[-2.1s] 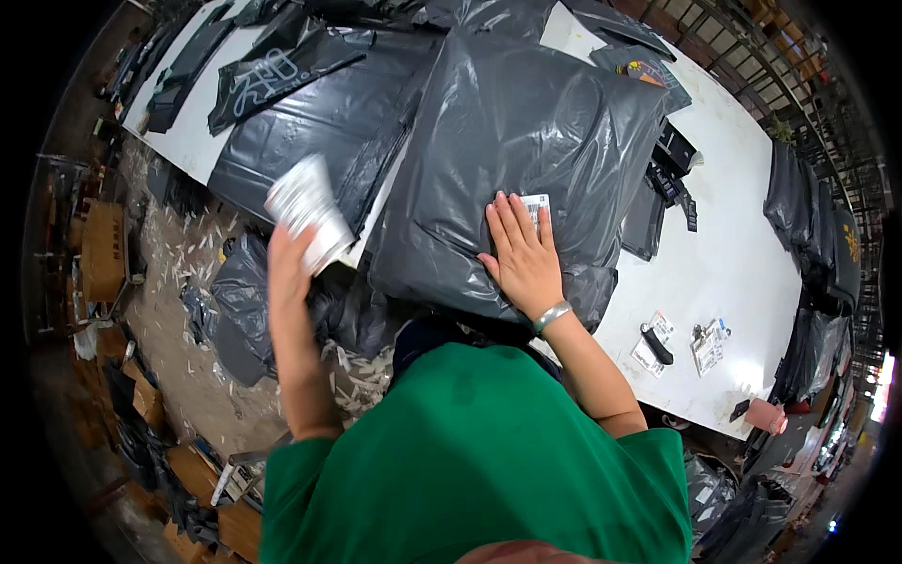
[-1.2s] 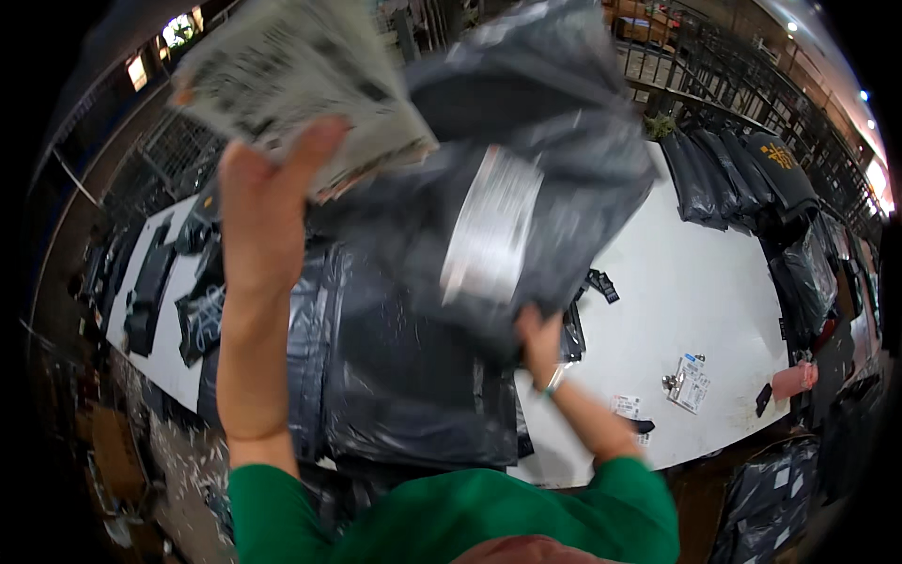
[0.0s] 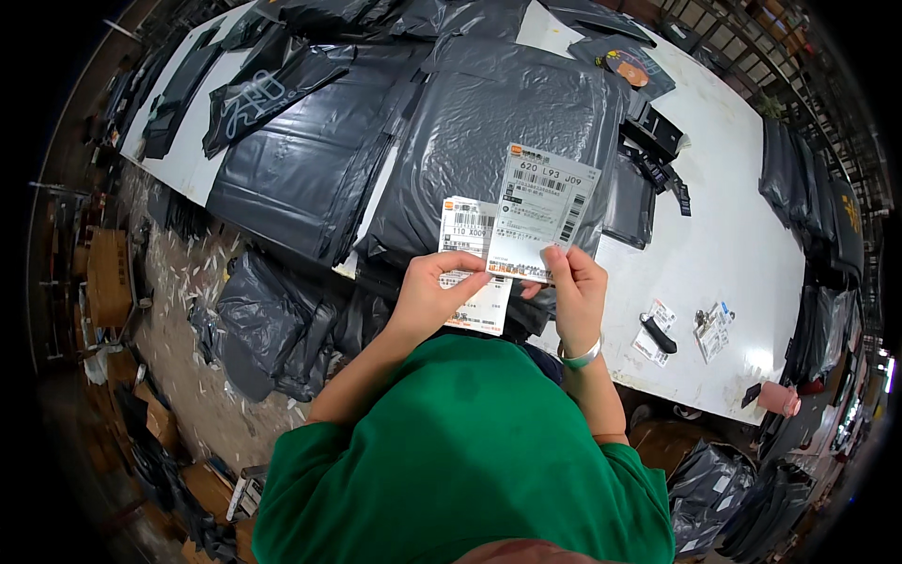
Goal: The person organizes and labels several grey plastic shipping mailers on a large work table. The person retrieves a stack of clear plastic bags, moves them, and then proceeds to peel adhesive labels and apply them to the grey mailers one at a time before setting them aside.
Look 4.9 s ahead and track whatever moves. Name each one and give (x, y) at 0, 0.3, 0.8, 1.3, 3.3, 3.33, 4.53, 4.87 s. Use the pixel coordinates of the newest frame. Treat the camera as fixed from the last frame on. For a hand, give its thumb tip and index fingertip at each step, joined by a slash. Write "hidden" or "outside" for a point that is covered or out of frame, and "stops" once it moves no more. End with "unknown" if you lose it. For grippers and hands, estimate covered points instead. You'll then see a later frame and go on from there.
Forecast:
stack of shipping labels: (474, 265) (476, 268) (476, 268) (483, 278) (568, 15) (541, 35) (473, 273) (479, 271)
white shipping label: (541, 213) (539, 213) (538, 211) (495, 244) hidden hidden hidden hidden
white shipping label: hidden hidden hidden hidden (568, 15) (541, 35) (516, 203) (500, 236)
left hand: (486, 281)/(488, 271) (486, 278)/(488, 274) (485, 276)/(489, 271) (495, 283)/(491, 281) (579, 25)/(578, 18) (560, 47)/(560, 40) (478, 261)/(480, 259) (483, 266)/(485, 264)
right hand: (552, 249)/(534, 255) (546, 250)/(535, 257) (548, 250)/(539, 253) (523, 258)/(518, 257) (733, 4)/outside (700, 31)/(697, 16) (538, 232)/(543, 221) (523, 234)/(519, 234)

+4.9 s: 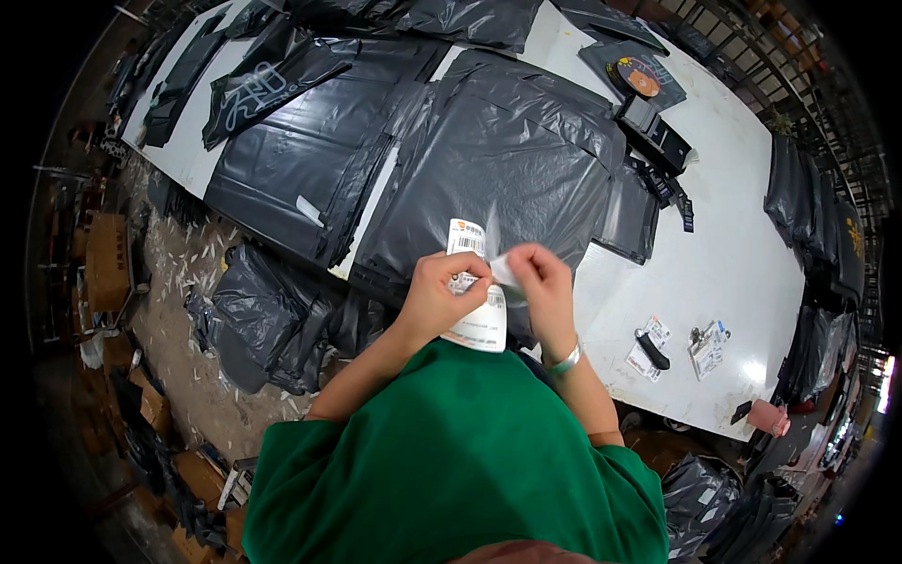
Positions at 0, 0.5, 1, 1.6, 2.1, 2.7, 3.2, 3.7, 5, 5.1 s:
stack of shipping labels: (475, 289) (270, 358) (427, 193) outside (485, 184) (441, 251) (465, 293) (466, 295) (433, 197) (443, 194)
grey plastic mailer: (493, 190) (493, 190) (496, 196) (703, 79) hidden hidden hidden hidden hidden hidden
white shipping label: (499, 254) (536, 146) (541, 153) (769, 138) hidden hidden hidden hidden hidden hidden
white shipping label: hidden hidden (427, 193) (450, 188) (482, 182) (506, 238) (526, 230) (520, 235) (484, 216) (487, 218)
left hand: (480, 284)/(482, 282) (258, 346)/(242, 346) (424, 182)/(430, 180) (650, 19)/outside (489, 173)/(495, 164) (445, 251)/(404, 195) (469, 292)/(475, 283) (477, 288)/(480, 286) (431, 191)/(435, 189) (448, 189)/(446, 186)
right hand: (523, 253)/(519, 253) (512, 174)/(520, 157) (545, 264)/(563, 254) (693, 181)/(706, 179) (560, 169)/(550, 170) (525, 260)/(520, 266) (543, 254)/(540, 261) (507, 279)/(516, 256) (537, 280)/(557, 265) (538, 279)/(550, 274)

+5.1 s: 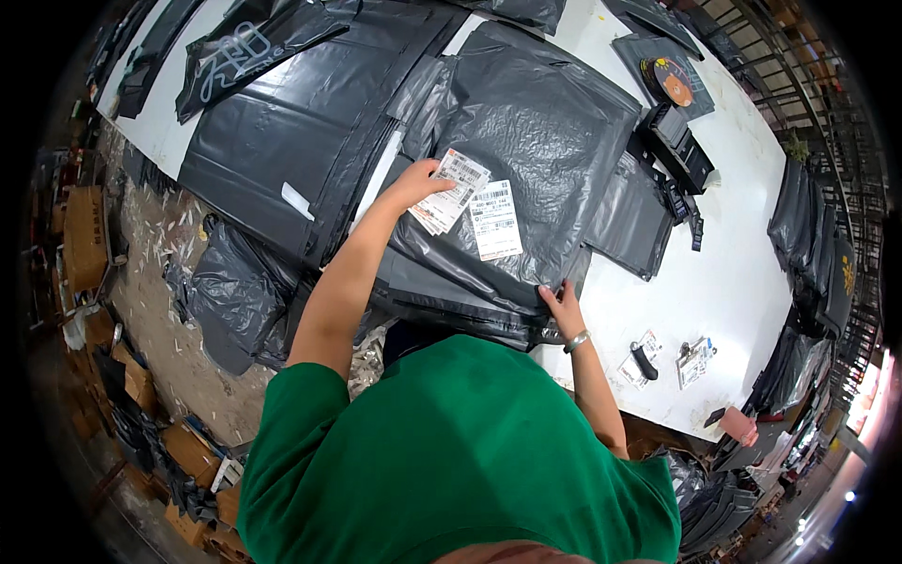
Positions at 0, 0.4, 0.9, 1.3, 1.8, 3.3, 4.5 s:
stack of shipping labels: (448, 190) (521, 204) (526, 166) (335, 172) (351, 188) (318, 159) (399, 4)
grey plastic mailer: outside outside outside outside outside (475, 172) (465, 165)
white shipping label: (495, 220) (498, 240) hidden hidden hidden hidden hidden
left hand: (455, 186)/(451, 180) (510, 182)/(525, 172) (517, 153)/(523, 138) (332, 169)/(324, 166) (344, 184)/(341, 181) (310, 154)/(312, 149) outside
right hand: (543, 288)/(553, 278) (504, 311)/(512, 294) unknown

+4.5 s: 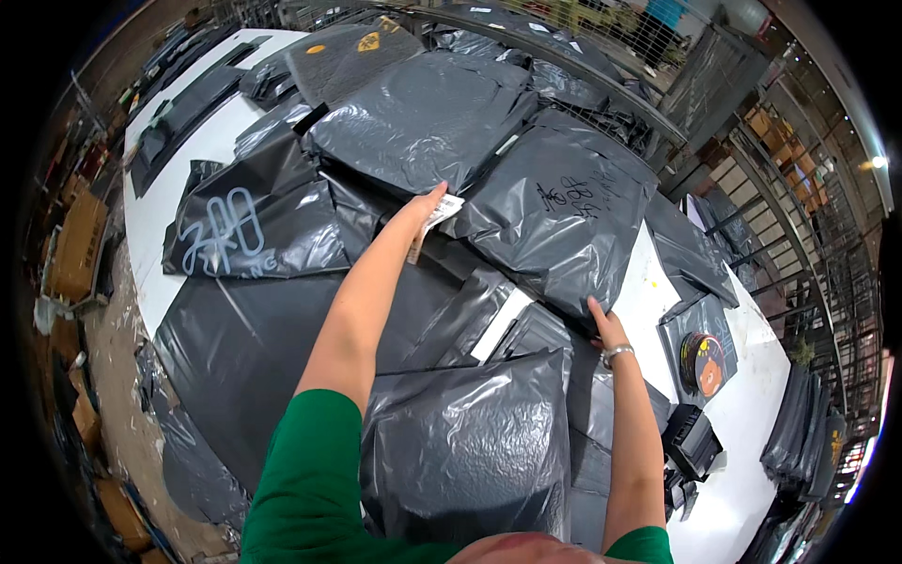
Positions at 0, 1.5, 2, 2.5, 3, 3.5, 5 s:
stack of shipping labels: (437, 219) outside outside outside outside outside outside
grey plastic mailer: (420, 120) outside stops
left hand: (444, 188)/(443, 213) outside unknown
right hand: (591, 301)/(601, 314) outside outside outside outside outside outside

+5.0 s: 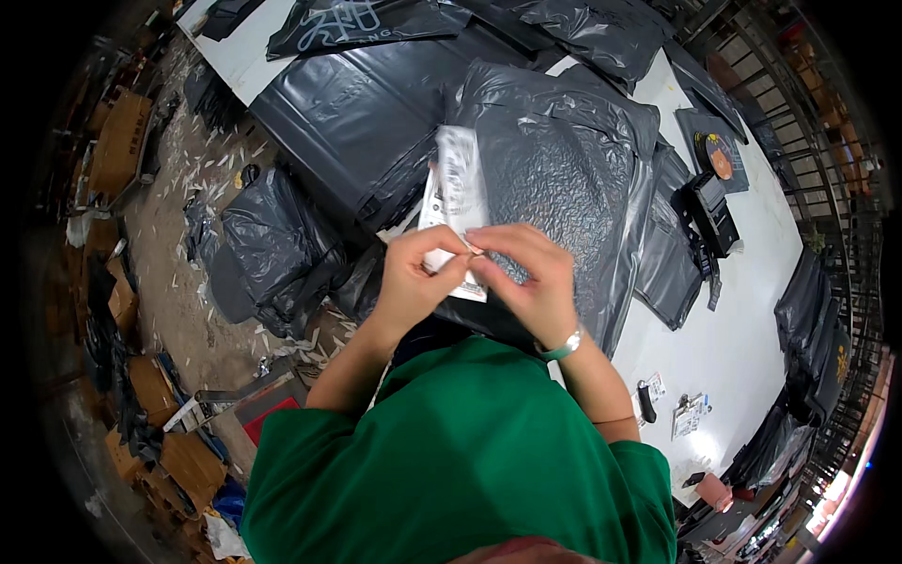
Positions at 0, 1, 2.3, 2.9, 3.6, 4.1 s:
stack of shipping labels: (448, 247) (328, 201) outside (637, 197) (530, 317) (521, 333)
grey plastic mailer: (543, 197) (543, 197) (813, 170) (840, 122) hidden hidden
white shipping label: (459, 183) (585, 138) (856, 256) hidden hidden hidden
white shipping label: hidden hidden outside (645, 204) (602, 263) (533, 275)
white shipping label: hidden hidden hidden hidden (530, 317) (521, 333)
left hand: (465, 257)/(462, 256) (323, 220)/(322, 208) (723, 56)/(719, 43) (628, 223)/(631, 203) (534, 296)/(537, 291) (528, 309)/(523, 309)
right hand: (489, 259)/(488, 235) (539, 180)/(552, 143) (801, 268)/(807, 275) (683, 231)/(680, 217) (597, 291)/(589, 284) (548, 304)/(555, 284)

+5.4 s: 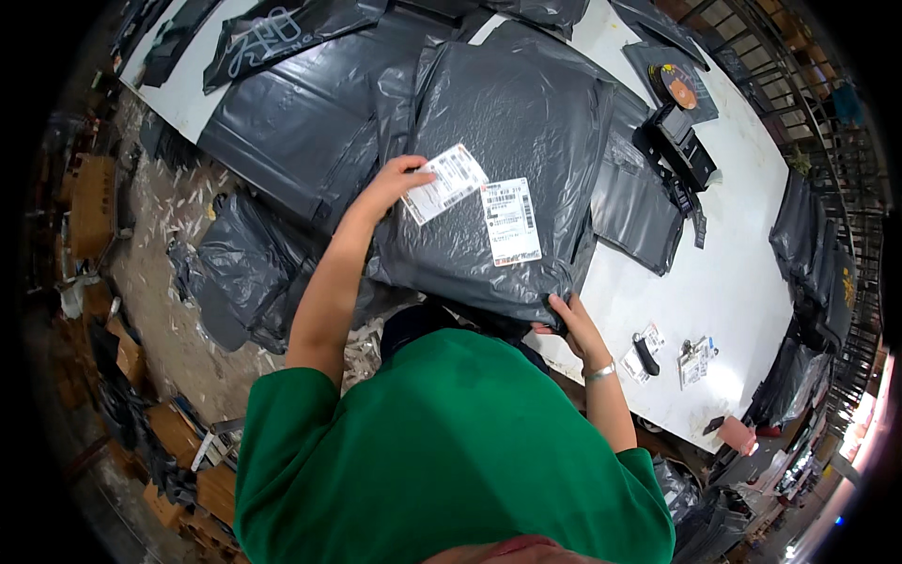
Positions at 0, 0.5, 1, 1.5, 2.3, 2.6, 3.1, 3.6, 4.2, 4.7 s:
grey plastic mailer: (493, 176) (643, 75) hidden hidden hidden hidden hidden hidden hidden hidden
grey plastic mailer: hidden hidden (508, 160) (508, 160) (508, 160) (508, 160) (527, 175) (541, 184) (499, 192) (477, 186)
white shipping label: (510, 221) (627, 133) hidden hidden hidden hidden hidden hidden hidden hidden
white shipping label: (443, 183) (695, 187) (519, 158) (535, 206) (497, 280) (685, 242) (685, 559) (697, 523) (588, 188) (497, 163)
left hand: (432, 179)/(433, 176) (644, 168)/(662, 159) (501, 156)/(504, 152) (470, 251)/(477, 244) (445, 285)/(448, 283) (241, 279)/(247, 274) (485, 218)/(484, 194) (498, 216)/(495, 210) (482, 240)/(478, 234) (476, 273)/(474, 261)
right hand: (554, 295)/(551, 291) (604, 207)/(610, 193) (657, 124)/(631, 115) (550, 265)/(530, 249) (520, 261)/(515, 263) (697, 270)/(696, 259) (718, 543)/(750, 535) (748, 539)/(790, 519) (553, 153)/(529, 136) (523, 150)/(499, 148)

